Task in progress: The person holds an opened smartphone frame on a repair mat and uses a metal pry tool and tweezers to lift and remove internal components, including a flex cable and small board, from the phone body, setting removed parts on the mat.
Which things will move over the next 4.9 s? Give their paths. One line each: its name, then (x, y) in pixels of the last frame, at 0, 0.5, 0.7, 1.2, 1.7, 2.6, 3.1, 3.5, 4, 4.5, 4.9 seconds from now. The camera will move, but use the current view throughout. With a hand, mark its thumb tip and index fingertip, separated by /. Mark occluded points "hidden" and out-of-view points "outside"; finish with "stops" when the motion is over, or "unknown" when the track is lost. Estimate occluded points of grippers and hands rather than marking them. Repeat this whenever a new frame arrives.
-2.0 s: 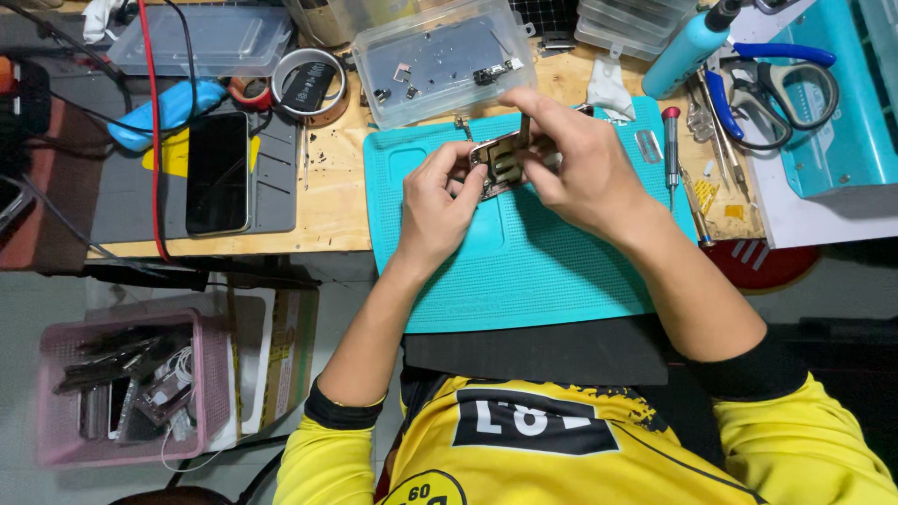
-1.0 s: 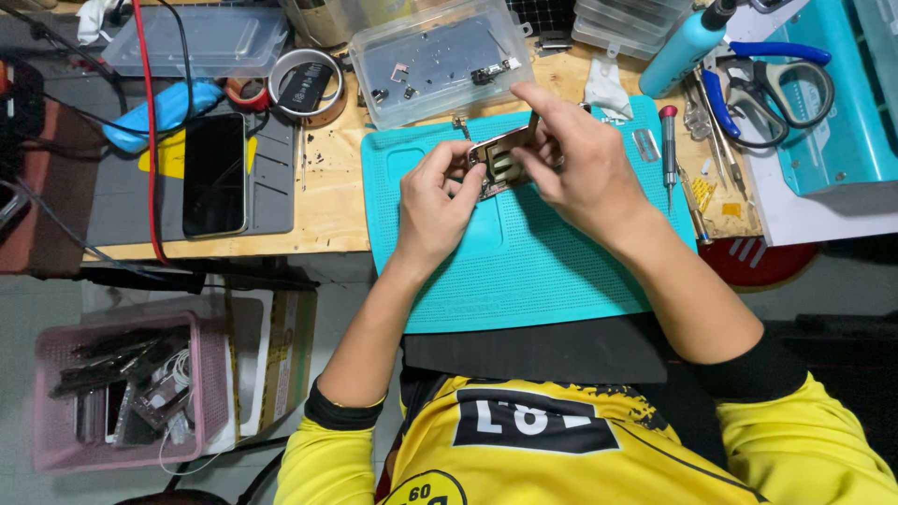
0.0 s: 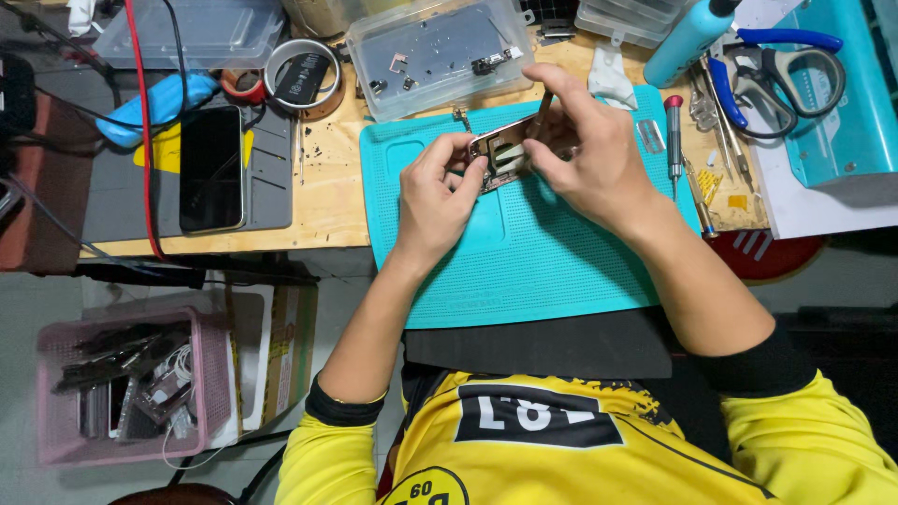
opened smartphone frame: (515, 147) (519, 146) (527, 139) (482, 151) (501, 154) (537, 154) (540, 148) (531, 145) (513, 156) (516, 153) (510, 149)
dark bronze precision screwdriver: (542, 114) (543, 118) (569, 101) (489, 32) (517, 75) (557, 137) (545, 140) (534, 135) (515, 128) (502, 129) (498, 126)
left hand: (483, 159)/(477, 143) (485, 159)/(481, 148) (485, 152)/(481, 140) (423, 158)/(422, 145) (446, 158)/(444, 147) (497, 161)/(491, 151) (503, 160)/(498, 147) (503, 158)/(496, 147) (493, 156)/(487, 147) (484, 156)/(480, 143) (482, 151)/(478, 145)
right hand: (524, 139)/(529, 65) (524, 146)/(527, 61) (543, 132)/(570, 30) outside unknown

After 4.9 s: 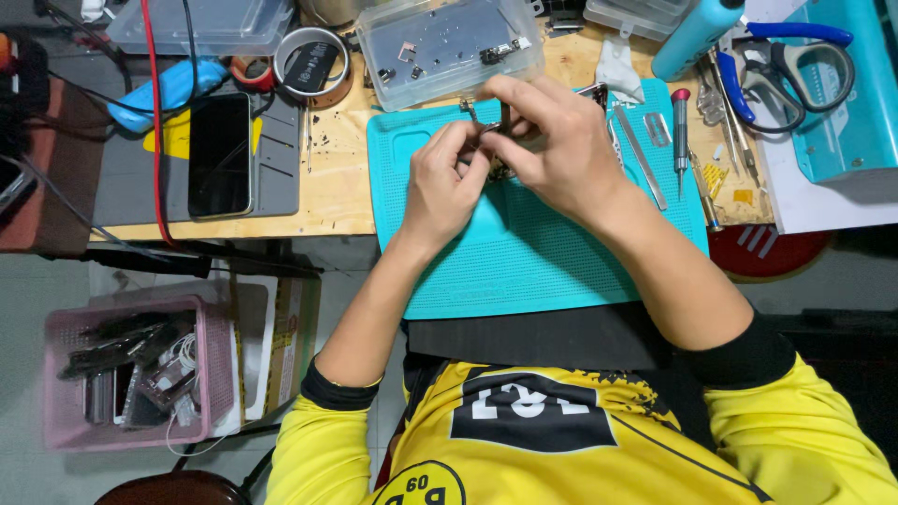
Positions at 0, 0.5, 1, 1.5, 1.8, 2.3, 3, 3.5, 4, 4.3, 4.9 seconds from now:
right hand: (489, 132)/(483, 86) (500, 128)/(494, 82) (498, 135)/(496, 81) (493, 132)/(478, 82) (492, 129)/(476, 81) (490, 133)/(476, 76) (489, 137)/(479, 68) (505, 132)/(497, 63) (498, 135)/(491, 68) (493, 137)/(485, 74) (493, 141)/(480, 81)

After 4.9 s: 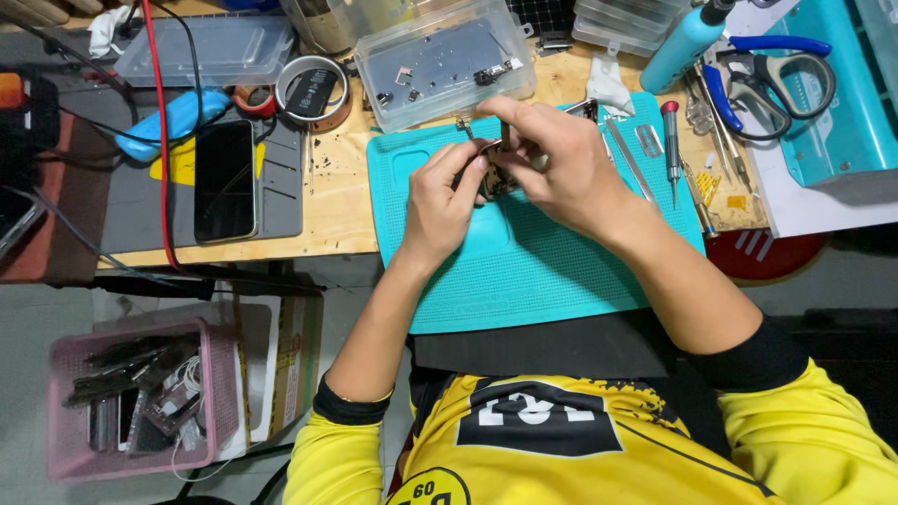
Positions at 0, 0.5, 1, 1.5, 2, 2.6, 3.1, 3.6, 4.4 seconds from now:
opened smartphone frame: (502, 168) (517, 160) (504, 168) (504, 165) (508, 162) (515, 159) (537, 153) (523, 161) (534, 156)
dark bronze precision screwdriver: (505, 137) (508, 137) (506, 135) (504, 139) (512, 131) (520, 134) (555, 65) (422, 43) (560, 135)
left hand: (483, 159)/(491, 142) (483, 158)/(489, 141) (485, 158)/(488, 142) (484, 157)/(490, 140) (483, 153)/(490, 139) (483, 156)/(494, 142) (486, 150)/(499, 135) (486, 147)/(493, 146) (495, 176)/(508, 135)
right hand: (490, 157)/(476, 101) (490, 155)/(485, 92) (492, 153)/(480, 91) (488, 156)/(478, 93) (492, 154)/(485, 80) (500, 158)/(500, 70) (524, 71)/(531, 32) (389, 20)/(403, 24) (540, 153)/(558, 91)

